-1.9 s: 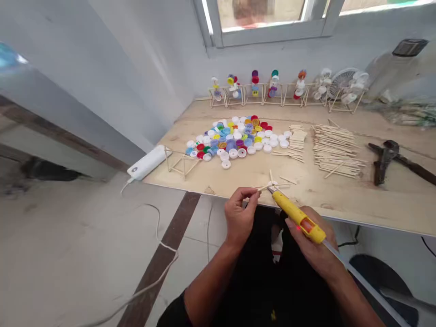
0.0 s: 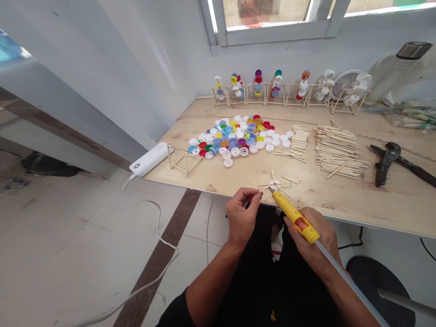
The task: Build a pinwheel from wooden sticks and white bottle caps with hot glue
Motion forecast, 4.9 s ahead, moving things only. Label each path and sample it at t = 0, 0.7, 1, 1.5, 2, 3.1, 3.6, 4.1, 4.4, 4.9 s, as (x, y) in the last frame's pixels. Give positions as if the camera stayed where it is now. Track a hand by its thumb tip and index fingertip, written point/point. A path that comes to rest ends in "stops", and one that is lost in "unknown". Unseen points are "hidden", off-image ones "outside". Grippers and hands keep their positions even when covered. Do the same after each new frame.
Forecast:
yellow hot glue gun: (295, 216) (321, 206) (320, 206) (320, 206) (319, 206) (318, 207) (316, 206) (317, 207) (317, 207) (334, 199)
left hand: (261, 195)/(260, 195) (261, 180)/(260, 180) (260, 191)/(262, 190) (260, 192)/(263, 191) (261, 191)/(265, 191) (260, 190)/(268, 191) (263, 190)/(270, 187) (266, 189)/(271, 178) (261, 189)/(267, 180) (277, 175)/(279, 177)
right hand: (290, 220)/(297, 228) (308, 209)/(311, 212) (307, 209)/(309, 210) (305, 209)/(307, 211) (306, 209)/(308, 211) (304, 211)/(306, 211) (304, 210)/(304, 208) (303, 210)/(305, 209) (304, 210)/(304, 208) (318, 202)/(319, 200)

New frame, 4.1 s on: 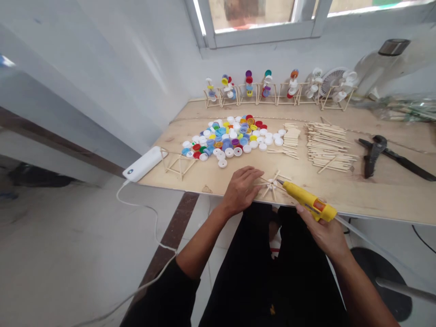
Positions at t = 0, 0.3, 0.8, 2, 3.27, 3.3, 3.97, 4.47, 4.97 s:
yellow hot glue gun: (309, 201) (309, 201) (325, 192) (325, 193) (325, 194) (326, 193) (327, 194) (307, 217) (302, 216)
short wooden stick: (284, 177) (284, 177) (279, 174) (242, 176) (255, 180) (255, 180) (254, 183) (265, 191) (264, 190)
left hand: (260, 186)/(264, 175) (255, 187)/(260, 178) (270, 173)/(272, 174) (238, 177)/(242, 177) (256, 185)/(256, 189) (256, 184)/(255, 189) (254, 192)/(260, 188) (265, 198)/(271, 193) (263, 198)/(269, 194)
right hand: (296, 205)/(299, 204) (297, 205)/(297, 203) (310, 196)/(311, 195) (311, 197)/(313, 199) (310, 198)/(312, 201) (309, 198)/(312, 201) (310, 199)/(311, 201) (295, 220)/(298, 225) (292, 217)/(299, 226)

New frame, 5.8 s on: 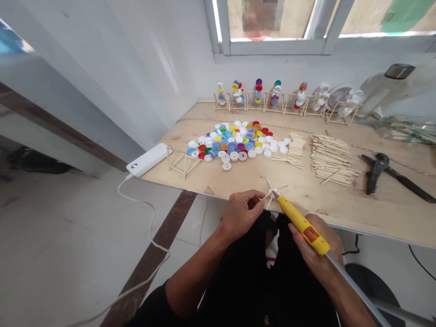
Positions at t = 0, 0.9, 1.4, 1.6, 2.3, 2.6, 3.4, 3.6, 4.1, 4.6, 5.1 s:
yellow hot glue gun: (302, 224) (321, 217) (325, 205) (324, 205) (325, 205) (324, 205) (323, 206) (329, 206) (335, 208) (323, 209) (321, 211)
left hand: (265, 204)/(269, 200) (259, 197)/(263, 194) (257, 189)/(263, 190) (258, 190)/(263, 191) (259, 188)/(263, 190) (260, 187)/(262, 190) (251, 188)/(256, 184) (257, 196)/(257, 201) (269, 190)/(271, 192) (281, 164)/(284, 166) (288, 163)/(290, 166)
right hand: (294, 225)/(301, 236) (306, 221)/(310, 228) (310, 208)/(313, 212) (309, 208)/(312, 212) (309, 208)/(311, 210) (309, 208)/(311, 211) (309, 208)/(311, 210) (313, 208)/(315, 213) (318, 210)/(319, 213) (314, 211)/(308, 204) (312, 215)/(305, 203)

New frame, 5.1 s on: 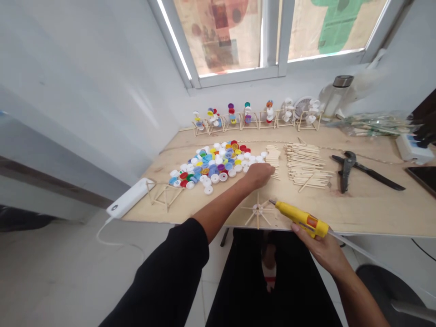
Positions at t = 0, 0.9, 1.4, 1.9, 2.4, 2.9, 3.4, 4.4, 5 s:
yellow hot glue gun: (301, 219) (301, 217) (301, 217) (303, 217) (305, 230) (289, 242) (286, 240) (283, 243) (295, 236)
short wooden stick: hidden hidden hidden (248, 183) (245, 212) (249, 221) (248, 221) stops
left hand: (267, 174)/(270, 177) (266, 177)/(270, 178) (267, 176)/(269, 178) (246, 189)/(246, 189) (245, 216)/(243, 217) (249, 219)/(247, 221) (249, 220)/(246, 222) (248, 220)/(245, 222) (245, 218)/(243, 220)
right hand: (292, 226)/(287, 213) (290, 227)/(287, 213) (289, 226)/(287, 214) (292, 224)/(291, 221) (291, 237)/(293, 230) (276, 248)/(283, 256) (275, 245)/(288, 258) (274, 247)/(285, 257) (283, 240)/(292, 250)

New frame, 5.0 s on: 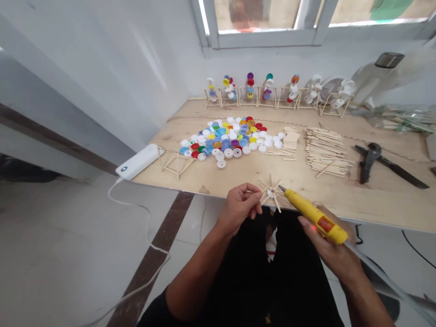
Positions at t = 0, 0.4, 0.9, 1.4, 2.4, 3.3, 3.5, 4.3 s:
yellow hot glue gun: (315, 216) (335, 194) (328, 194) stops
left hand: (264, 193)/(260, 196) (260, 192)/(258, 195) (258, 193)/(259, 195) (259, 193)/(260, 196) (261, 192)/(260, 197) (264, 198)/(266, 186) (276, 211)/(275, 190) (275, 213)/(275, 191)
right hand: (303, 219)/(309, 229) (317, 197)/(319, 202) (313, 196)/(316, 199) (312, 197)/(315, 199) stops

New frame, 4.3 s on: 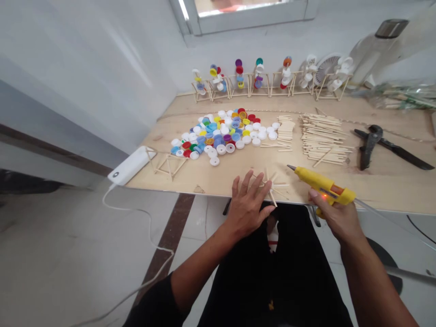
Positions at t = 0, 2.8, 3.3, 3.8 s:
yellow hot glue gun: (324, 186) hidden (296, 196) (297, 193)
left hand: (272, 207)/(272, 185) (257, 187)/(257, 189) stops

